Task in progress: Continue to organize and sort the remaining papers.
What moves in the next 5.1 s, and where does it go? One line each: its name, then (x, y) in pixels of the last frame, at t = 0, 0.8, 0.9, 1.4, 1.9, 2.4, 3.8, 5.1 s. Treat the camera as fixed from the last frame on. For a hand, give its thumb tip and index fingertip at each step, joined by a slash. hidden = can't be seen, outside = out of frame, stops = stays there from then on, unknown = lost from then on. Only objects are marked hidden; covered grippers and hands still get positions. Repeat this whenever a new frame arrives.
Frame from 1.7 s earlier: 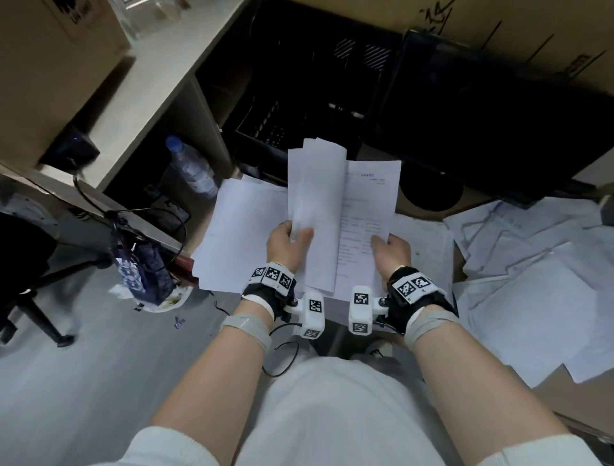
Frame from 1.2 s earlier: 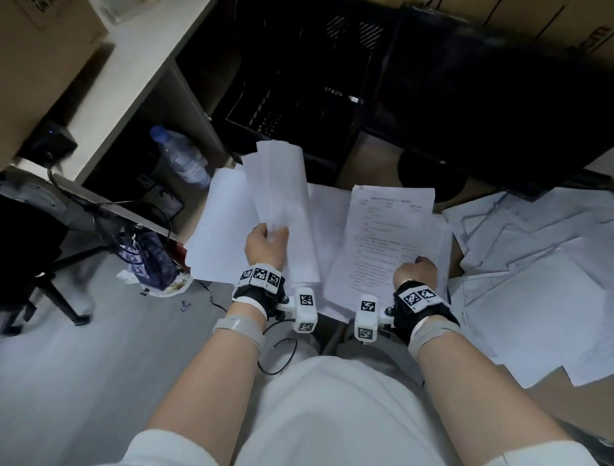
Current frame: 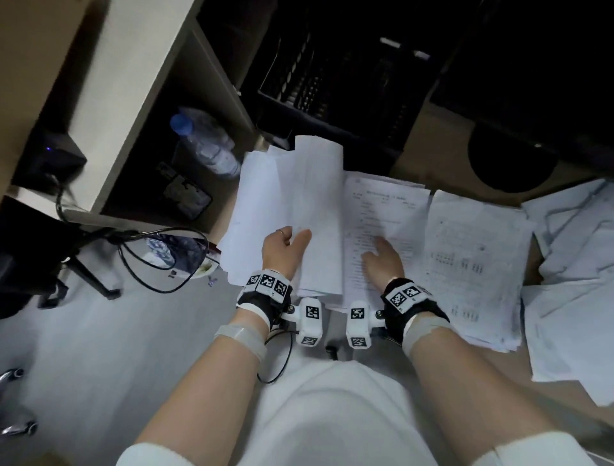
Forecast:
small bundle of white papers: (315, 213) (355, 229) (354, 231) (337, 245) (251, 221) (281, 222) (271, 220) (271, 220)
blank white sheet: hidden (395, 249) (397, 253) (393, 270) (307, 230) hidden hidden hidden
thick bundle of white papers: (580, 331) (580, 331) (580, 331) (580, 331) (580, 331) (580, 331) (580, 331) outside
left hand: (306, 231)/(298, 246) (349, 262)/(345, 286) (351, 271)/(347, 297) (337, 288)/(334, 287) (244, 243)/(247, 265) (234, 248)/(246, 231) (527, 302)/(520, 290) (605, 315)/(593, 310)
right hand: (367, 253)/(377, 237) (385, 277)/(387, 269) (400, 276)/(398, 272) (415, 287)/(410, 294) (336, 257)/(329, 257) (309, 243)/(318, 240) (563, 329)/(561, 321) outside

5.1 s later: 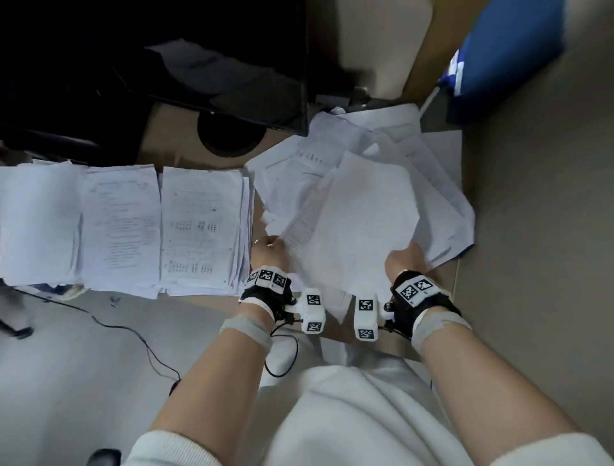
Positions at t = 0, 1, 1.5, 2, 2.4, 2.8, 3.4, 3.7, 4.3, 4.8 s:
thick bundle of white papers: (357, 226) (369, 219) (350, 230) (368, 230) (359, 238) (349, 243) (342, 240) (343, 245) (344, 254) (345, 255)
left hand: (278, 242)/(281, 240) (347, 209)/(335, 214) (335, 226)/(324, 232) (304, 235)/(274, 233) (299, 225)/(297, 225) (291, 218)/(293, 218) (323, 212)/(290, 192) (325, 214)/(286, 204) (315, 236)/(308, 232) (305, 237)/(303, 232)
right hand: (397, 254)/(402, 249) (394, 194)/(415, 195) (369, 234)/(377, 227) (418, 238)/(426, 232) (400, 243)/(418, 224) (383, 237)/(405, 226) (364, 218)/(385, 217) (374, 232)/(387, 220) (357, 239)/(368, 233) (378, 217)/(382, 211)

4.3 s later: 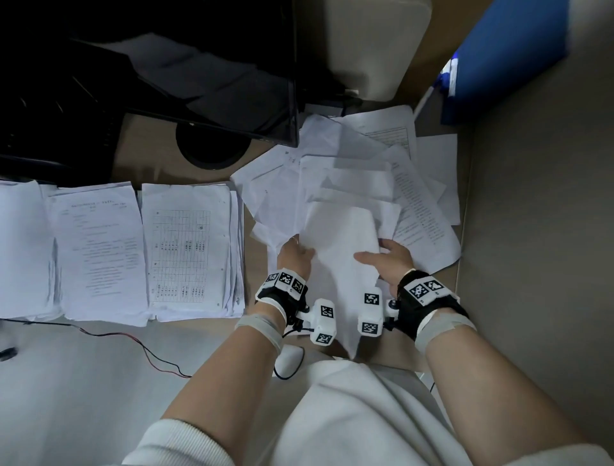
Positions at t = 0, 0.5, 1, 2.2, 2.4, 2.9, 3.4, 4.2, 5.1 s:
thick bundle of white papers: (341, 264) (341, 264) (346, 250) (393, 235) (378, 252) (340, 233) (327, 216) (377, 250) (366, 251)
left hand: (311, 251)/(304, 247) (301, 253)/(298, 246) (315, 232)/(296, 220) (376, 225)/(361, 233) (356, 235)/(344, 238) (302, 214)/(295, 208) (290, 202)/(278, 192) (302, 238)/(301, 235) (281, 243)/(285, 243)
right hand: (356, 255)/(367, 247) (377, 231)/(381, 225) (355, 239)/(381, 238) (409, 234)/(426, 233) (397, 245)/(407, 241) (374, 222)/(394, 222) (341, 203)/(372, 212) (416, 255)/(435, 247) (417, 244)/(405, 233)

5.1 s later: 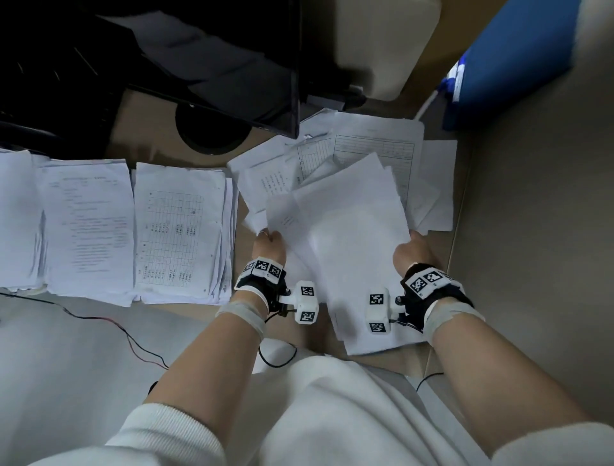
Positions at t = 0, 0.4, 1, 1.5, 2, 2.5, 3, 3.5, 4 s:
thick bundle of white papers: (357, 250) (350, 236) (360, 247) (365, 259) (365, 233) (335, 218) (354, 218) (357, 239) (352, 185)
left hand: (273, 235)/(277, 236) (286, 216)/(287, 226) (292, 217)/(295, 221) (302, 243)/(295, 246) (290, 256)/(301, 259) (300, 240)/(294, 243) (308, 242)/(298, 241) (329, 243)/(316, 239) (307, 217)/(301, 207)
right hand: (408, 247)/(398, 236) (379, 225)/(385, 215) (399, 236)/(400, 240) (429, 262)/(437, 260) (423, 250)/(433, 253) (366, 247)/(370, 249) (376, 248)/(388, 248) (372, 254)/(376, 243) (393, 212)/(397, 203)

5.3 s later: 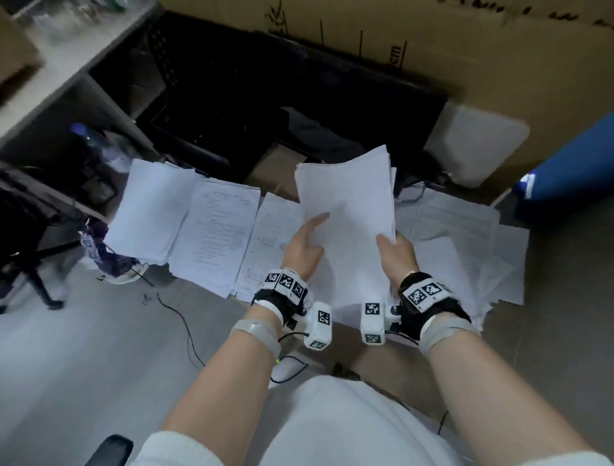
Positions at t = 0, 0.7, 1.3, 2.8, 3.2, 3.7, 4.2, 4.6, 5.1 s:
thick bundle of white papers: (347, 226) (233, 206) (184, 177) (101, 182) (112, 184) (157, 176) (188, 220) (179, 206) (171, 209)
blank white sheet: hidden hidden (219, 181) (160, 196) (155, 190) (113, 191) stops
printed text sheet: hidden hidden hidden hidden hidden hidden hidden (164, 186) (143, 192)
left hand: (319, 252)/(326, 212) (229, 204)/(242, 218) (186, 189)/(190, 193) (97, 189)/(105, 199) (109, 191)/(114, 196) (157, 184)/(166, 181) (183, 226)/(191, 231) (175, 222)/(164, 230) (166, 226)/(150, 229)
right hand: (380, 236)/(374, 233) (241, 233)/(251, 197) (235, 193)/(233, 200) (166, 211)/(187, 211) (154, 197)/(177, 190) (149, 197)/(165, 184) (203, 230)/(206, 237) (231, 225)/(240, 229) (222, 244)/(223, 251)

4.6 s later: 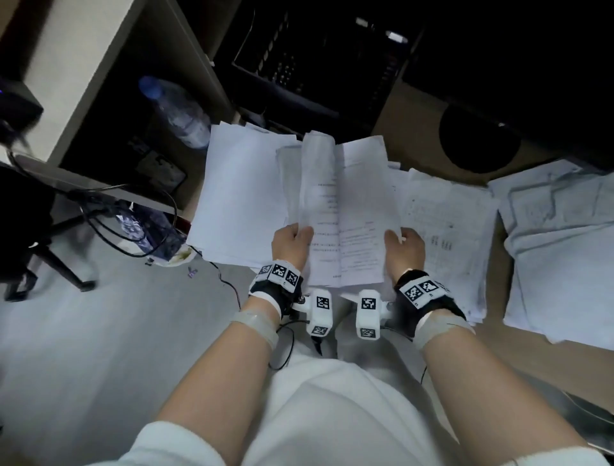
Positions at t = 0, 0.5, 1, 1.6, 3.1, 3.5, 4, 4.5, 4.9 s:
thick bundle of white papers: (315, 209) (314, 219) (297, 228) (291, 211) (272, 219) (288, 220) (286, 207) (296, 197) (336, 201)
printed text sheet: (365, 211) (390, 247) (408, 231) hidden (364, 232) (364, 232) hidden hidden hidden
lightly printed sheet: hidden hidden (345, 241) (346, 228) (303, 235) (333, 229) (360, 226) (354, 222) (373, 223)
left hand: (310, 231)/(305, 248) (306, 242)/(298, 254) (287, 249)/(284, 260) (282, 233)/(277, 245) (266, 239)/(258, 254) (280, 241)/(271, 255) (280, 230)/(274, 241) (289, 217)/(283, 231) (326, 218)/(317, 233)
right hand: (388, 232)/(391, 232) (384, 260)/(393, 271) (373, 259)/(402, 247) (356, 254)/(373, 247) (312, 249)/(309, 249) (343, 244)/(340, 244) (392, 246)/(393, 242) (380, 242)/(374, 230) (367, 242)/(376, 227)

